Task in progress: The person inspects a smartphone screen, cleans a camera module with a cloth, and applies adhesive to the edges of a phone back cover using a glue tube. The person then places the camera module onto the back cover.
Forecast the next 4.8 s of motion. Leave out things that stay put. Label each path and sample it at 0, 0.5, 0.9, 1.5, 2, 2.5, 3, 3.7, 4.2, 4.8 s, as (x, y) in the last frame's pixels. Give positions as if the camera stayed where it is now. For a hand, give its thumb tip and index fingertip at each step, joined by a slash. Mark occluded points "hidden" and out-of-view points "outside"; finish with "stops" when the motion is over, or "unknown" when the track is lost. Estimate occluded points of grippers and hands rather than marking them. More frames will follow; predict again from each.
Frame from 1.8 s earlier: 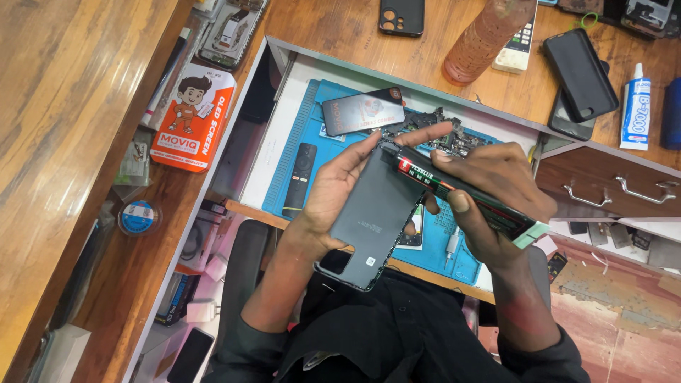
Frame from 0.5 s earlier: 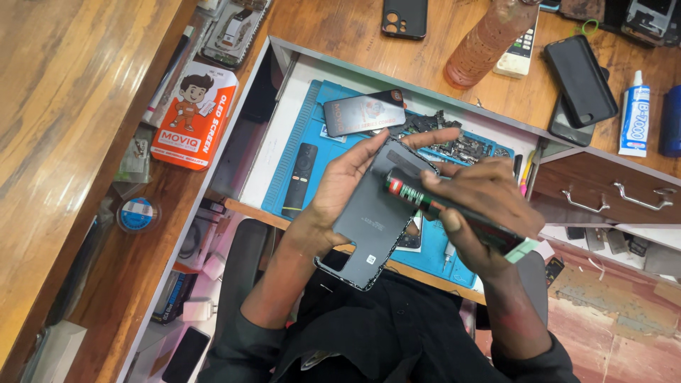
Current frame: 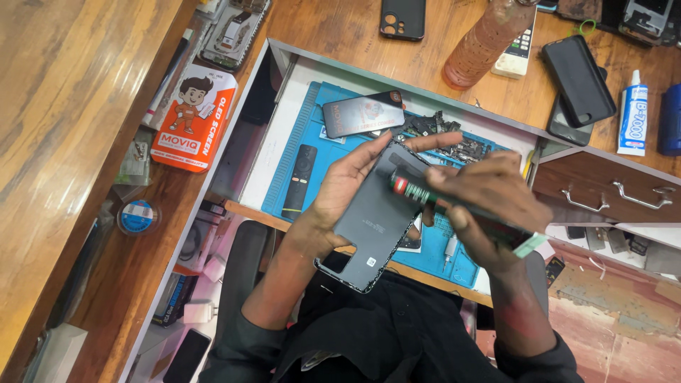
dark grey phone back cover: (378, 217) (381, 213) (383, 206) (387, 198) (388, 196) (388, 196) (389, 199) (386, 198) (387, 207) (387, 205)
black and red glue tube: (464, 211) (457, 217) (457, 217) (447, 233) (445, 238) (454, 223) (459, 218) (457, 221) (482, 180) (491, 180)
left hand: (384, 126)/(454, 138) (382, 120)/(453, 134) (383, 115)/(453, 131) (387, 104)/(456, 127) stops
right hand: (444, 203)/(440, 174) (436, 210)/(431, 183) (433, 215)/(426, 188) (427, 234)/(420, 205) (425, 238)/(417, 210) (436, 217)/(431, 189) (446, 208)/(437, 177) (442, 215)/(433, 188) (468, 177)/(467, 147) (510, 178)/(495, 152)

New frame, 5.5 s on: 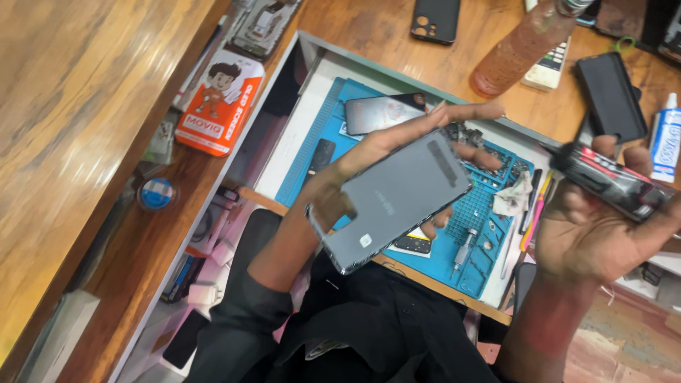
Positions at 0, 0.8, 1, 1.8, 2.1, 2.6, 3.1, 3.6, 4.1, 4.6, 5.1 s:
dark grey phone back cover: (390, 201) (405, 198) (408, 199) (384, 200) (385, 195) (308, 214) (268, 231) (291, 247) (302, 248) stops
black and red glue tube: (615, 181) (499, 236) (479, 241) (574, 174) (470, 136) (359, 157) (320, 174) (354, 191) (372, 195) stops
small black glue cap: hidden hidden hidden hidden hidden hidden (344, 173) (389, 154) (403, 157) (409, 162) (417, 166)
left hand: (439, 103)/(495, 112) (443, 107)/(493, 124) (442, 109)/(492, 127) (415, 109)/(479, 126) (394, 99)/(474, 115) (297, 124)/(378, 135) (256, 151)/(336, 166) (296, 166)/(361, 191) (324, 169)/(383, 204) (329, 167)/(391, 205) (329, 167)/(387, 206)
right hand: outside/(630, 172) (513, 237)/(483, 205) (485, 244)/(463, 206) (641, 203)/(562, 173) (522, 156)/(474, 142) (461, 167)/(463, 159) (356, 184)/(349, 169) (385, 165)/(383, 148) (418, 161)/(409, 148) (420, 165)/(412, 151) (421, 166)/(412, 153)

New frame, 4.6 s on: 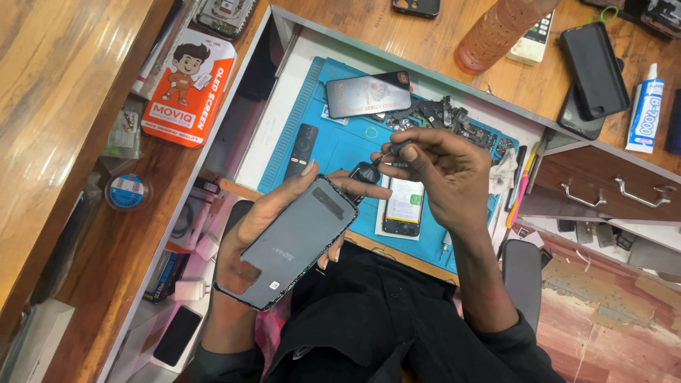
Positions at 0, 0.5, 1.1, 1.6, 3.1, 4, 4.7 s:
dark grey phone back cover: (287, 243) (287, 242) (286, 243) (284, 236) (285, 188) (275, 200) (287, 213)
black and red glue tube: (360, 182) (362, 183) (362, 184) (353, 186) (337, 170) stops
small black glue cap: (394, 149) (396, 151) (398, 152) (367, 170) (357, 138) stops
thin black film sheet: hidden hidden hidden hidden (349, 177) (359, 180) (407, 195)
left hand: (309, 156)/(378, 193) (310, 157)/(374, 194) (309, 158)/(372, 196) (306, 153)/(368, 191) (299, 125)/(338, 148) (279, 134)/(327, 142) (289, 145)/(340, 152)
right hand: (406, 149)/(397, 135) (406, 151)/(397, 137) (407, 151)/(397, 139) (375, 167)/(372, 159) (351, 185)/(369, 168) (360, 186)/(370, 168) (399, 203)/(404, 177)

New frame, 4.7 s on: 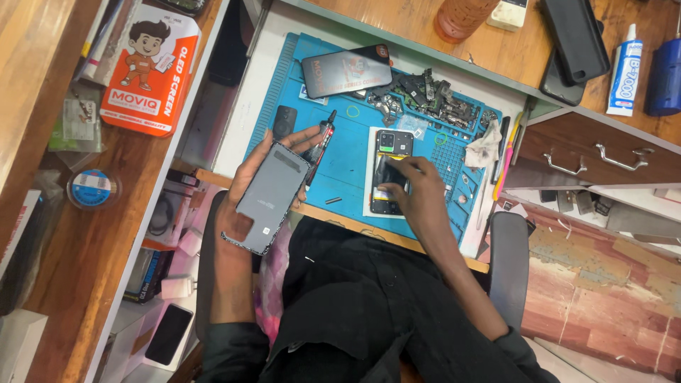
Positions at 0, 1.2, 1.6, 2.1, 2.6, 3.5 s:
dark grey phone back cover: (266, 198) (338, 158) (378, 176) (386, 171) (410, 170) (392, 174)
left hand: (262, 126)/(318, 131) (323, 162)/(343, 76) (405, 220)/(469, 121) (409, 214)/(501, 160) (364, 156)/(360, 137) (390, 177)/(379, 132)
right hand: (382, 181)/(386, 153) (399, 159)/(361, 180) (432, 219)/(433, 153) (419, 219)/(426, 167) (386, 208)/(429, 188) (363, 199)/(416, 182)

